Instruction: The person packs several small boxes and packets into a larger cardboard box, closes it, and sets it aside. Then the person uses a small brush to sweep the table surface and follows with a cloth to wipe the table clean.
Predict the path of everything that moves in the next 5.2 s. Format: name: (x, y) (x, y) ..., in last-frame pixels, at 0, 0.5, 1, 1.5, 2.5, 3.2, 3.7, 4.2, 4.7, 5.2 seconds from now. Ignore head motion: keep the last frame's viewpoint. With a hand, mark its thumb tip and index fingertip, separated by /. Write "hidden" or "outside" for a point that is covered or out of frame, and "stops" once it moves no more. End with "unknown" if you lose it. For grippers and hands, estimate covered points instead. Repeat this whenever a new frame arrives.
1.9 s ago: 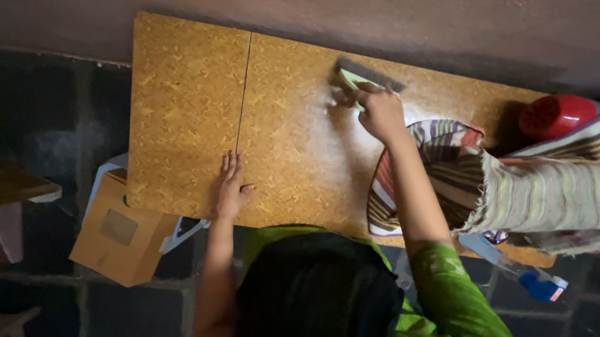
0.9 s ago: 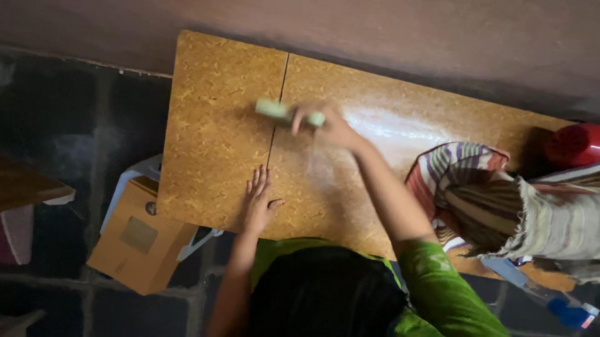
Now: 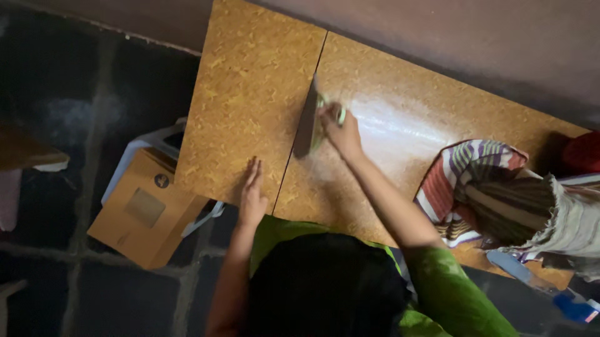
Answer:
small green hand brush: (313, 118) (320, 100) (272, 137) (220, 142) (208, 206) (215, 197) (250, 195) (296, 85) (239, 48) (254, 60)
left hand: (257, 194)/(261, 161) (234, 204)/(232, 174) (211, 206)/(201, 194) (187, 217)/(205, 196) (177, 217)/(194, 197) (184, 190)/(188, 174) (199, 168)/(195, 153) (202, 159)/(199, 143) (193, 161)/(196, 143) (188, 159)/(192, 141)
right hand: (324, 114)/(323, 114) (332, 145)/(322, 134) (299, 171)/(292, 167) (259, 166)/(244, 162) (240, 209)/(224, 219) (257, 200)/(229, 208) (273, 221)/(255, 219) (276, 119)/(282, 106) (237, 88)/(222, 69) (276, 96)/(267, 92)

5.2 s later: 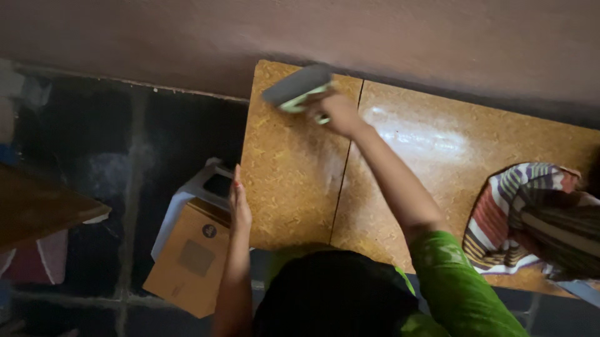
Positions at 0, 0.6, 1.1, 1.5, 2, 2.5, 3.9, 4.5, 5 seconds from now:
small green hand brush: (300, 92) (377, 92) (264, 126) (410, 124) (376, 190) (394, 227) (402, 238) (389, 223) (389, 197)
left hand: (237, 183)/(237, 166) (237, 178)/(237, 162) (236, 178)/(236, 163) (238, 175)/(238, 159) (259, 170)/(252, 157) (312, 200)/(302, 185) (347, 223)/(336, 207) (342, 217)/(333, 201) (338, 203)/(330, 186)
right hand: (319, 123)/(311, 120) (359, 114)/(361, 105) (277, 159)/(270, 159) (400, 155)/(396, 150) (403, 213)/(392, 205) (395, 260)/(389, 254) (406, 274)/(397, 251) (405, 249)/(395, 234) (383, 229)/(377, 211)

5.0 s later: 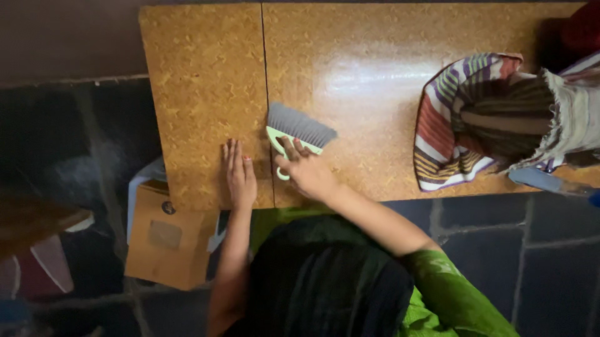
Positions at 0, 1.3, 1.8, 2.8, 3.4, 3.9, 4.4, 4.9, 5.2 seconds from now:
small green hand brush: (296, 135) (400, 52) (368, 58) (285, 35) (191, 56) (153, 19) (145, 124) (188, 193) (172, 103)
left hand: (247, 157)/(238, 141) (253, 152)/(240, 129) (254, 152)/(240, 129) (251, 155)/(239, 133) (177, 186)/(168, 175) (167, 199)/(174, 185) (162, 207)/(172, 184) (159, 213)/(171, 188) (158, 216)/(169, 191)
right hand: (300, 170)/(287, 154) (401, 80)/(398, 69) (360, 92)/(351, 76) (292, 83)/(277, 64) (215, 97)/(199, 92) (186, 62)/(166, 58) (197, 123)/(183, 130) (221, 200)/(216, 205) (205, 132)/(199, 138)

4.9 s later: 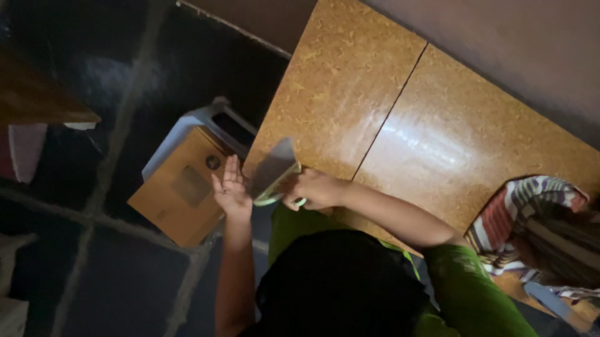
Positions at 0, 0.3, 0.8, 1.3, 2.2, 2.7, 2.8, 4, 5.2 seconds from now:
small green hand brush: (276, 175) (313, 92) (365, 197) (375, 179) (479, 181) (379, 155) (448, 118) (387, 87) (327, 23)
left hand: (212, 173)/(231, 156) (211, 176)/(229, 157) (229, 170)/(231, 155) (304, 168)/(291, 149) (326, 165)/(318, 148) (303, 153)/(296, 139) (297, 152)/(292, 138) (303, 147)/(286, 108) (297, 138)/(260, 94)
right hand: (302, 197)/(296, 199) (323, 132)/(315, 134) (383, 217)/(373, 213) (380, 210)/(374, 206) (485, 215)/(478, 205) (398, 185)/(391, 179) (431, 152)/(431, 146) (382, 130)/(383, 107) (336, 63)/(323, 48)

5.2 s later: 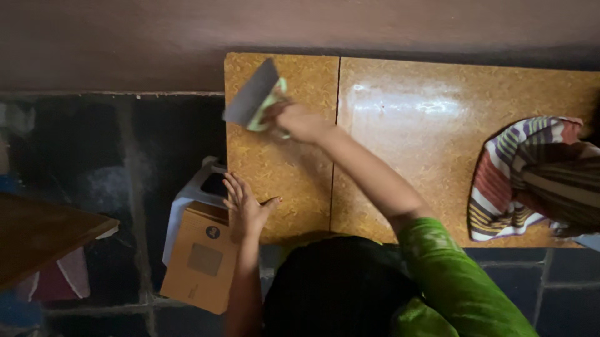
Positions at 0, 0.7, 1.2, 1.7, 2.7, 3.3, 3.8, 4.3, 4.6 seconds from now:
small green hand brush: (260, 99) (390, 202) (412, 184) (484, 240) (529, 225) (523, 208) stops
spray bottle with blue trigger head: (589, 242) (589, 242) (589, 242) (589, 242) (589, 242) outside (540, 265) (465, 233) (442, 227)
left hand: (280, 199)/(232, 174) (285, 193)/(242, 167) (324, 193)/(310, 167) (384, 209)/(383, 186) (510, 256)/(521, 238) (538, 264)/(548, 246) (567, 279)/(569, 263) (487, 235)/(483, 224) (466, 227)/(455, 221)
right hand: (279, 132)/(262, 126) (419, 219)/(406, 220) (414, 218)/(409, 213) (494, 280)/(481, 265) (556, 238)/(573, 237) outside (561, 284)/(578, 267) outside outside

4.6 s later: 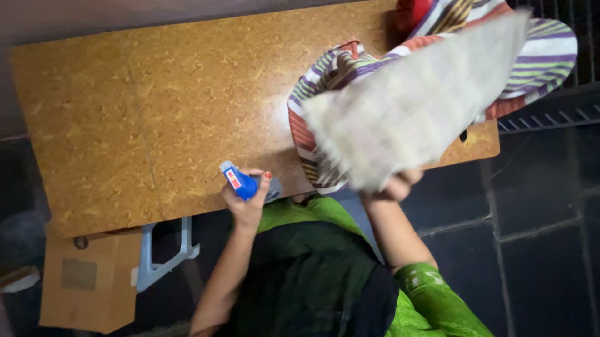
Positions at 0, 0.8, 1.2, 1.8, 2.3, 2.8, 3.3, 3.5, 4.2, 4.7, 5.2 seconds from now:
spray bottle with blue trigger head: (249, 184) (134, 219) (74, 188) (68, 160) stops
frayed beige striped cloth: (412, 108) (200, 128) (180, 137) (190, 143) (182, 140) (185, 97) (214, 138) (213, 155) (220, 113) (226, 122) (219, 117)
left hand: (266, 177)/(254, 174) (120, 212)/(125, 207) (58, 184)/(59, 178) (66, 172)/(29, 174) (133, 134)/(129, 140) (137, 146)/(142, 132) (196, 162)/(194, 160) (190, 167)/(188, 152) (180, 188)/(170, 163) (171, 132)/(160, 131) (169, 138)/(144, 128)
right hand: (376, 156)/(384, 151) (211, 112)/(216, 103) (223, 176)/(203, 174) (196, 131)/(213, 118) (209, 123)/(211, 127) (256, 127)/(259, 125) (203, 154)/(174, 117) (214, 128)/(205, 124) (282, 160)/(275, 150) (259, 113)/(276, 105) (263, 98)/(269, 97)

